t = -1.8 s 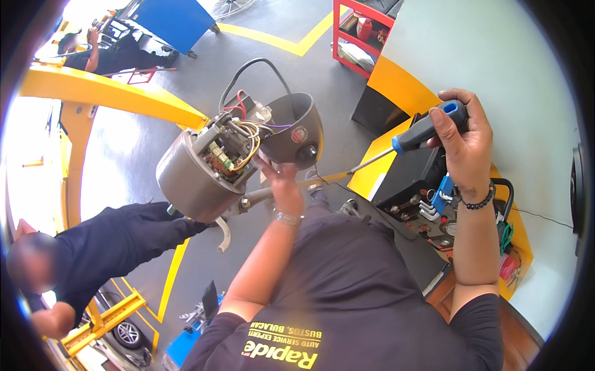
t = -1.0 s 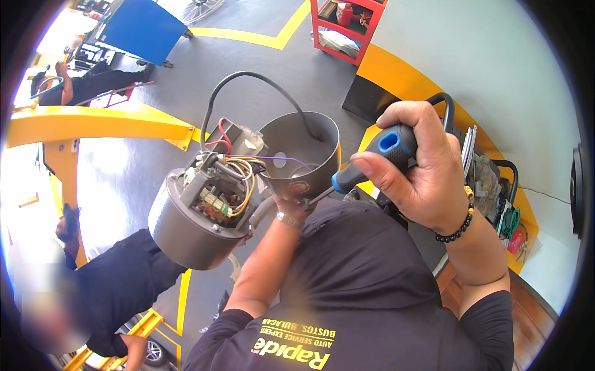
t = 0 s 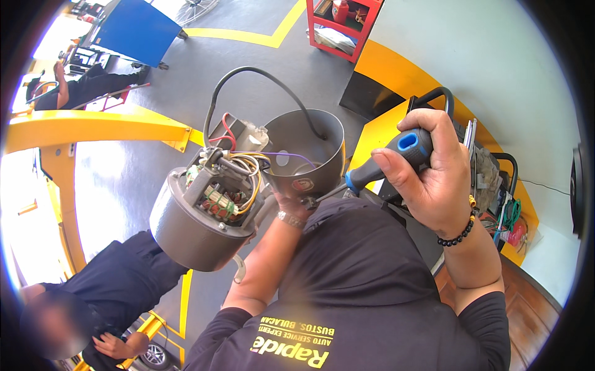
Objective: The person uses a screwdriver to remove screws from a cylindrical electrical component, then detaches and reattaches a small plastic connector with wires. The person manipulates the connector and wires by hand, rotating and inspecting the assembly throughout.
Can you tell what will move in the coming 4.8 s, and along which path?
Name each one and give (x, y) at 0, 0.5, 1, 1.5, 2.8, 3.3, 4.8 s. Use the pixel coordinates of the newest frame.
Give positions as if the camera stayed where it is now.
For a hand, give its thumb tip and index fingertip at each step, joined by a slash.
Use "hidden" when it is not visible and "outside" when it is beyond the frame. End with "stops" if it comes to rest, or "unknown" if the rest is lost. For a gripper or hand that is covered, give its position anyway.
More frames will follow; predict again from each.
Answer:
black and blue screwdriver: (370, 171) (362, 185) (349, 195) (356, 195) (344, 199) (349, 200) hidden
gray cup-shaped motor cover: (303, 156) (302, 156) (303, 159) (302, 155) (296, 151) (295, 153) (294, 138)
small black round knob: (308, 201) (306, 201) hidden hidden hidden hidden (316, 179)
left hand: (273, 163)/(294, 150) (268, 167)/(291, 154) (268, 172)/(297, 158) (265, 171)/(306, 154) (259, 176)/(298, 153) (261, 174)/(298, 153) (270, 179)/(291, 146)
right hand: (374, 156)/(406, 126) (364, 182)/(403, 158) (394, 198)/(355, 155) (383, 217)/(358, 162) (379, 217)/(359, 188) (385, 207)/(367, 188) (319, 184)/(328, 187)

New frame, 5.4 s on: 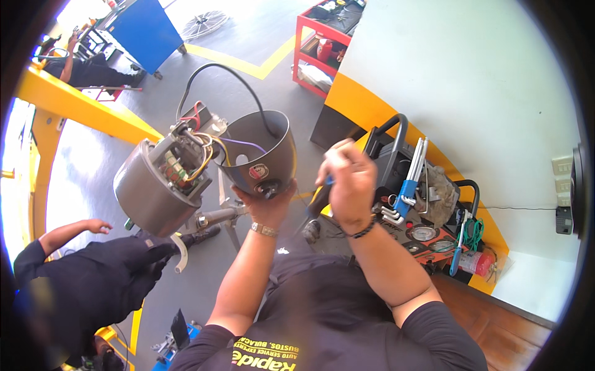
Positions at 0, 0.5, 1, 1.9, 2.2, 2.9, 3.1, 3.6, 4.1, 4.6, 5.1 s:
black and blue screwdriver: (319, 199) (321, 154) (322, 156) (303, 139) (300, 150) (286, 184) (278, 193) (292, 171) (279, 180) (273, 217) (290, 186)
small black round knob: (268, 190) (264, 194) (261, 194) (250, 191) (249, 193) (247, 197) (247, 197) (248, 192) stops
left hand: (241, 189)/(267, 157) (227, 194)/(259, 162) (226, 193)/(260, 162) (238, 201)/(268, 164) (236, 198)/(264, 164) (235, 203)/(258, 169) (236, 204)/(257, 167) (236, 201)/(263, 166) stops
right hand: (331, 151)/(330, 166) (375, 85)/(360, 103) (378, 84)/(361, 102) (338, 71)/(328, 86) (334, 83)/(328, 98) (296, 170)/(314, 153) (311, 197)/(294, 188) (309, 147)/(317, 140) (301, 173)/(299, 153) (299, 242)/(305, 223) (313, 180)/(318, 161)

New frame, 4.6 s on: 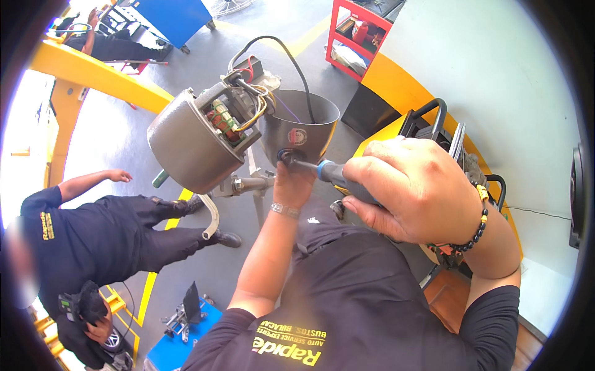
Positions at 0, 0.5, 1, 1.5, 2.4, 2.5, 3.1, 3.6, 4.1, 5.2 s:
black and blue screwdriver: (335, 173) (355, 143) (355, 144) (348, 160) (345, 159) (347, 155) (345, 159) (345, 125) (335, 110) (331, 111)
right hand: (359, 202)/(370, 180) (378, 139)/(381, 123) (378, 138)/(381, 123) (366, 177)/(361, 153) (362, 173)/(366, 148) (365, 166)/(369, 142) (367, 167)/(370, 143) (362, 96)/(365, 92) (340, 76)/(339, 71) (349, 101)/(329, 85)

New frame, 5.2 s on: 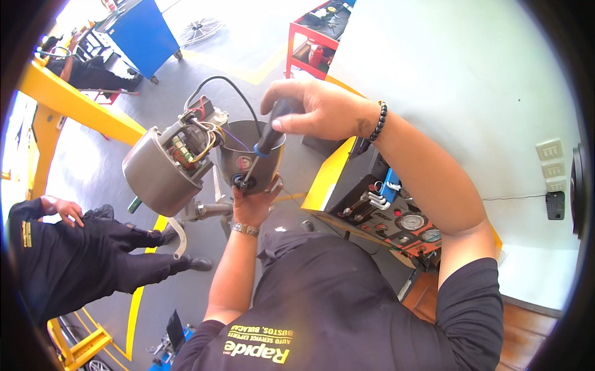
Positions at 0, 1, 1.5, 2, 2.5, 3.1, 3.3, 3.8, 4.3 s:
black and blue screwdriver: (268, 138) (431, 193) (435, 190) stops
gray cup-shaped motor cover: (249, 157) (242, 154) (248, 158) (260, 156) (264, 154) (254, 156) (249, 154) (241, 151) (237, 152)
small black round knob: (241, 182) (227, 182) (236, 181) (246, 181) (266, 194) (318, 226) (363, 243) (459, 199) (422, 190)
left hand: (232, 189)/(256, 164) (222, 185)/(246, 164) (227, 187)/(253, 165) (239, 187)/(266, 174) (240, 178)/(264, 171) (229, 182)/(252, 164) (222, 180)/(248, 161) (205, 170)/(240, 156) (206, 170)/(238, 154)
right hand: (284, 127)/(268, 115) (422, 212)/(434, 212) (431, 198)/(440, 200) (246, 193)/(256, 183) (241, 186)/(253, 184) (338, 227)/(327, 201) (385, 246)/(371, 214) (465, 205)/(469, 189) (419, 192)/(427, 188)

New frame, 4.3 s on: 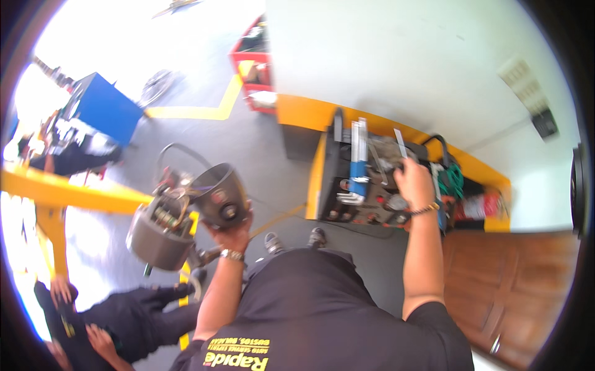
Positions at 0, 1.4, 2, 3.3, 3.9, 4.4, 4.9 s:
gray cup-shaped motor cover: (219, 196) (246, 195) (245, 202) (228, 213) (229, 207) (232, 204) (238, 200)
blue-handled ratchet wrench with socket: (439, 199) (439, 199) (439, 199) (439, 199) (438, 194) (447, 184) (300, 215)
left hand: (198, 221)/(221, 197) (241, 231)/(218, 211) (263, 248)/(239, 209) (186, 240)/(215, 216) (190, 229)/(215, 210) (193, 224)/(218, 207) (219, 218)/(223, 198)
right hand: (395, 171)/(403, 163) (251, 221)/(271, 161) (264, 250)/(263, 204) (368, 165)/(370, 160) (436, 202)/(443, 197) (459, 178)/(444, 171) (311, 212)/(304, 228)

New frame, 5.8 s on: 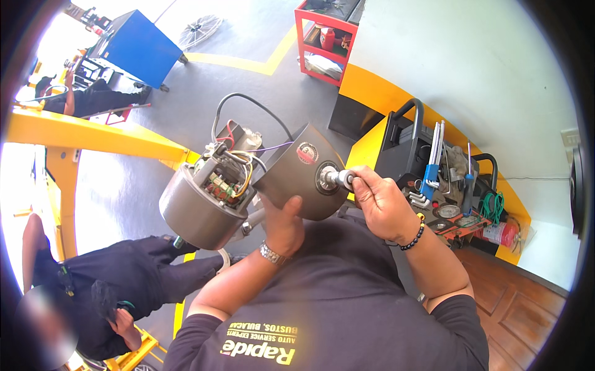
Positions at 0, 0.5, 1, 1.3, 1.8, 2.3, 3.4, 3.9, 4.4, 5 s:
gray cup-shaped motor cover: (303, 173) (308, 177) (306, 188) (303, 176) (287, 179) (285, 180) (297, 177) stops
blue-handled ratchet wrench with socket: (351, 182) (365, 183) (352, 196) (358, 184) (447, 150) (481, 197) (482, 220) stops
left hand: (297, 196)/(275, 169) (260, 201)/(292, 169) (257, 181)/(294, 168) (254, 185)/(288, 162) (239, 184)/(268, 166) (239, 183)/(269, 168) (249, 183)/(287, 163) stops
right hand: (354, 182)/(348, 181) (371, 175)/(356, 185) (356, 194)/(353, 188) (357, 172)/(341, 187) (451, 163)/(449, 151) (480, 198)/(483, 198) (322, 179)/(337, 176) (330, 189)/(342, 180) (336, 190)/(338, 178) (339, 192)/(336, 177)

